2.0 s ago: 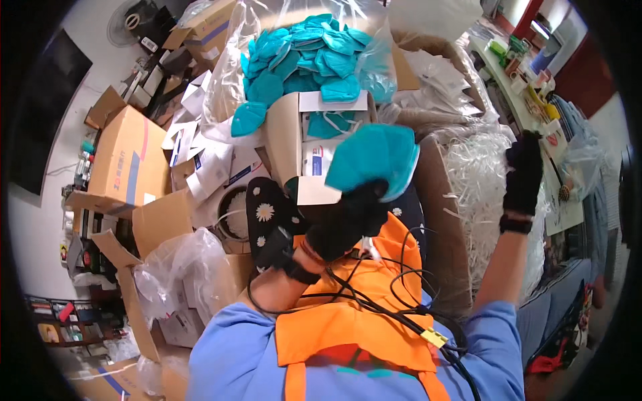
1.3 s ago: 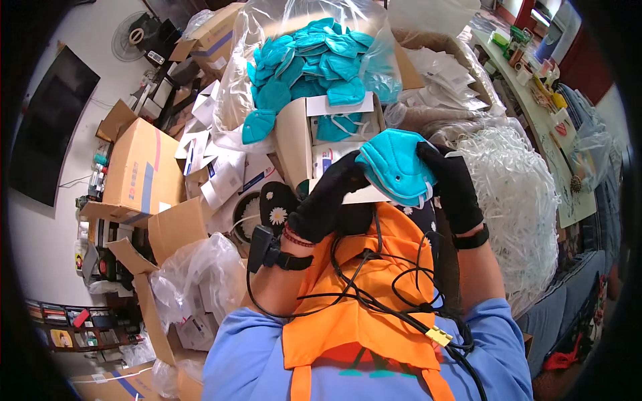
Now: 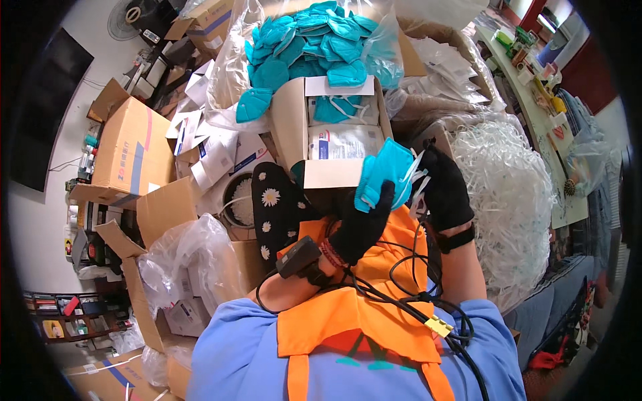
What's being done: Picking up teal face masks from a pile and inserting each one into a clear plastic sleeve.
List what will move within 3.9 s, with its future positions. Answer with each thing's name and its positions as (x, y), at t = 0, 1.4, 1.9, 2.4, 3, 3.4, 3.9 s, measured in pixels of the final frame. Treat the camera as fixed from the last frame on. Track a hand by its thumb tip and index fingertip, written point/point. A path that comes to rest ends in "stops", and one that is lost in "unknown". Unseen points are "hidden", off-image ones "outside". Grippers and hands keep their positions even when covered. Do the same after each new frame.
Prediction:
stack of teal masks: (386, 175) (390, 167) (356, 58) hidden hidden hidden hidden
bunch of white elastic straps: (418, 184) (422, 192) (459, 209) (429, 173) (429, 171) (442, 150) (434, 185)
left hand: (389, 186)/(385, 181) (395, 194)/(396, 169) (360, 84)/(364, 68) (412, 151)/(429, 146) (408, 183)/(413, 192) (367, 157)/(376, 162) (430, 197)/(439, 186)
right hand: (425, 162)/(419, 150) (438, 160)/(432, 154) (487, 183)/(491, 162) (444, 134)/(434, 127) (450, 137)/(445, 123) (477, 138)/(469, 114) (464, 134)/(453, 116)

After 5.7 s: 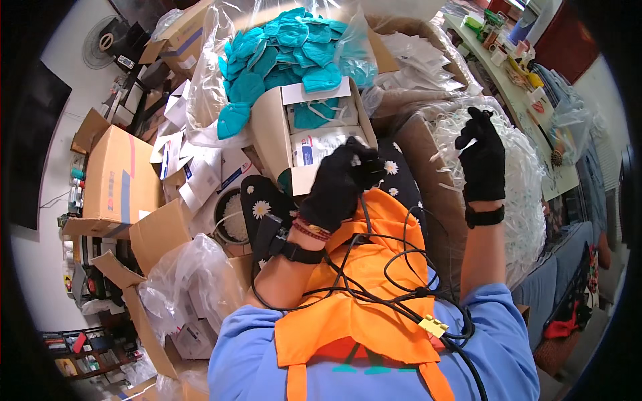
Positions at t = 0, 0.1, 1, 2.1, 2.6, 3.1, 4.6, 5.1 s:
bunch of white elastic straps: (364, 160) (372, 155) (405, 180) (407, 246) (396, 310) hidden hidden hidden
teal mask with white straps: (315, 113) (315, 113) (315, 113) (315, 113) (315, 113) (315, 113) (323, 111) (333, 118)
left hand: (369, 158)/(374, 161) (387, 153)/(398, 159) (396, 197)/(406, 184) (383, 262)/(397, 251) (352, 309)/(335, 305) (231, 201)/(226, 200) (323, 131)/(311, 101) (326, 146)/(321, 130)
right hand: (464, 137)/(465, 113) (454, 130)/(451, 115) (460, 134)/(462, 124) (400, 252)/(391, 244) (456, 335)/(432, 325) (539, 139)/(537, 121) (419, 159)/(420, 154) (352, 156)/(350, 145)

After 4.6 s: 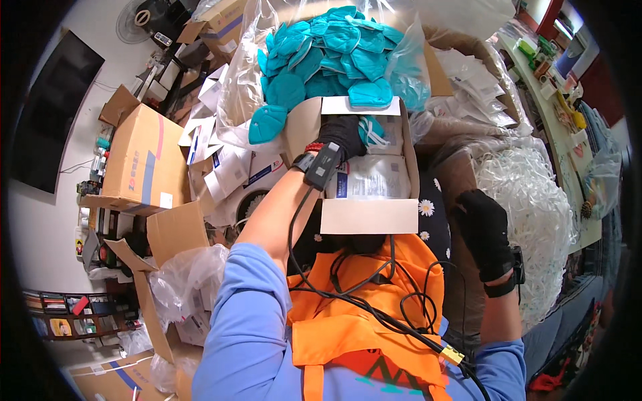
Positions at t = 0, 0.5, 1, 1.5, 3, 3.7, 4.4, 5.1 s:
teal mask with white straps: (370, 130) (380, 141) (374, 131) stops
clear plastic mask sleeve: (371, 178) (371, 178) (361, 173) (360, 179) (385, 256) (393, 239) (382, 231) (402, 186)
teal mask with white straps: hidden hidden hidden hidden (402, 263) (410, 263) (410, 231) (408, 195)
left hand: (366, 153)/(359, 116) (367, 172)/(364, 151) (357, 153)/(357, 140) (346, 193)/(345, 159) (373, 196)/(374, 192) (371, 179)/(380, 158) (380, 185)/(384, 173) (399, 187)/(395, 165)
right hand: (461, 211)/(463, 206) (394, 196)/(395, 184) (389, 191)/(393, 168) (377, 195)/(367, 163) (386, 216)/(386, 215) (416, 229)/(418, 226) (408, 271)/(407, 263) (409, 165)/(410, 126)

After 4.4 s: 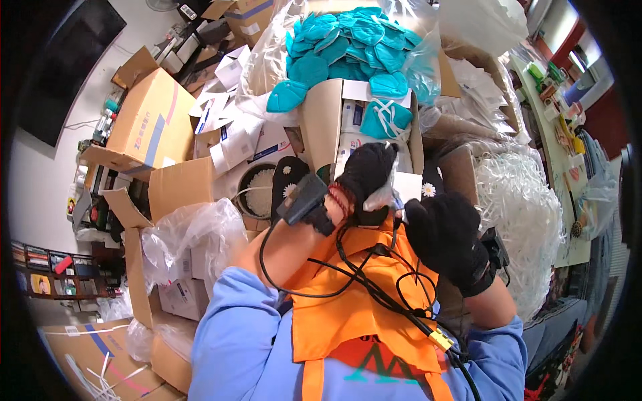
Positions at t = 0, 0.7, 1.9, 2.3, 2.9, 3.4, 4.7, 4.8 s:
clear plastic mask sleeve: (388, 194) (413, 150) (408, 120) (413, 126) (427, 114) (426, 122) hidden hidden
teal mask with white straps: (415, 193) (414, 158) (404, 124) (410, 128) (426, 120) (425, 123) (368, 113) (370, 114)
left hand: (387, 160)/(391, 150) (407, 154)/(405, 136) (374, 136)/(373, 122) (381, 129)/(381, 118) (386, 132)/(383, 120) (398, 134)/(406, 131) (368, 152)/(379, 133) (367, 154)/(380, 134)
right hand: (415, 225)/(414, 216) (419, 130)/(423, 95) (445, 148)/(444, 138) (448, 155)/(448, 143) (458, 138)/(455, 132) (442, 158)/(448, 147) (408, 151)/(405, 134) (400, 158)/(397, 139)

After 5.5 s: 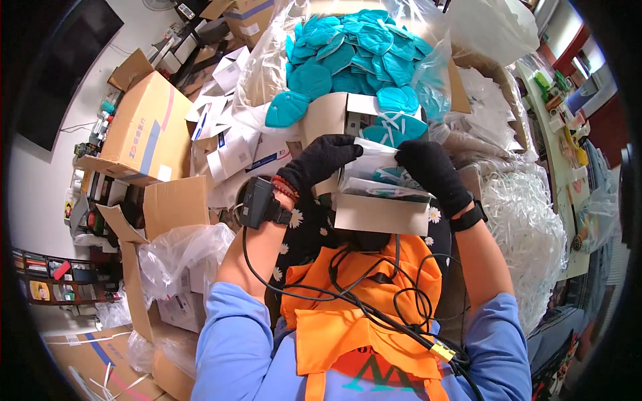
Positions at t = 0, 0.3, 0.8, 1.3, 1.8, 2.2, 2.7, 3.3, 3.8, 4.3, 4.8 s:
clear plastic mask sleeve: (380, 166) (374, 173) (377, 175) (381, 185) (379, 176) (391, 166) (406, 139) (410, 146) (421, 133) (428, 139) (430, 135)
teal mask with white straps: (390, 176) (387, 186) (383, 175) hidden hidden hidden (406, 145) (409, 152) (425, 139) (430, 142) (431, 140)
left hand: (358, 157)/(359, 150) (356, 161)/(365, 147) (371, 148)/(368, 145) (377, 151)/(378, 151) (371, 137)/(366, 137) (394, 169)/(393, 146) (373, 143)/(373, 134) (368, 153)/(365, 111) (388, 156)/(386, 137) (399, 163)/(390, 132) (405, 158)/(392, 129)
right hand: (399, 160)/(401, 158) (392, 154)/(391, 151) (385, 158)/(385, 152) (387, 166)/(384, 165) (396, 196)/(396, 190) (404, 158)/(411, 152) (440, 163)/(435, 159) (457, 153)/(455, 145) (462, 153)/(460, 141) (458, 167)/(461, 155) (450, 168)/(450, 159)

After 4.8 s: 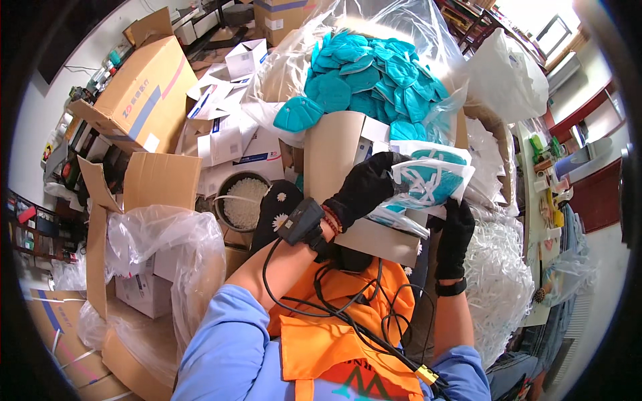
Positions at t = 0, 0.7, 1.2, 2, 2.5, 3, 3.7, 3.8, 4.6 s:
clear plastic mask sleeve: (431, 174) (423, 179) (437, 187) (413, 179) (422, 192) (504, 194) hidden hidden hidden
teal mask with white straps: (431, 178) (425, 180) (430, 188) (412, 181) (408, 190) (393, 167) stops
teal mask in plastic sleeve: (395, 218) (395, 218) (395, 218) (395, 218) (395, 218) (395, 218) (401, 200) (400, 199) (384, 211)
left hand: (407, 191)/(400, 161) (402, 199)/(400, 169) (398, 179)/(391, 171) (393, 186)/(394, 166) (401, 183)/(400, 166) (369, 157)/(365, 140) (358, 197)/(356, 187) (363, 193)/(359, 186) (384, 183)/(383, 184)
right hand: (442, 207)/(443, 199) (439, 203)/(437, 197) (463, 208)/(459, 202) (426, 210)/(426, 203) (445, 221)/(449, 216) (512, 229)/(507, 229) (471, 174)/(469, 162) (414, 199)/(416, 178) (387, 203)/(385, 199)

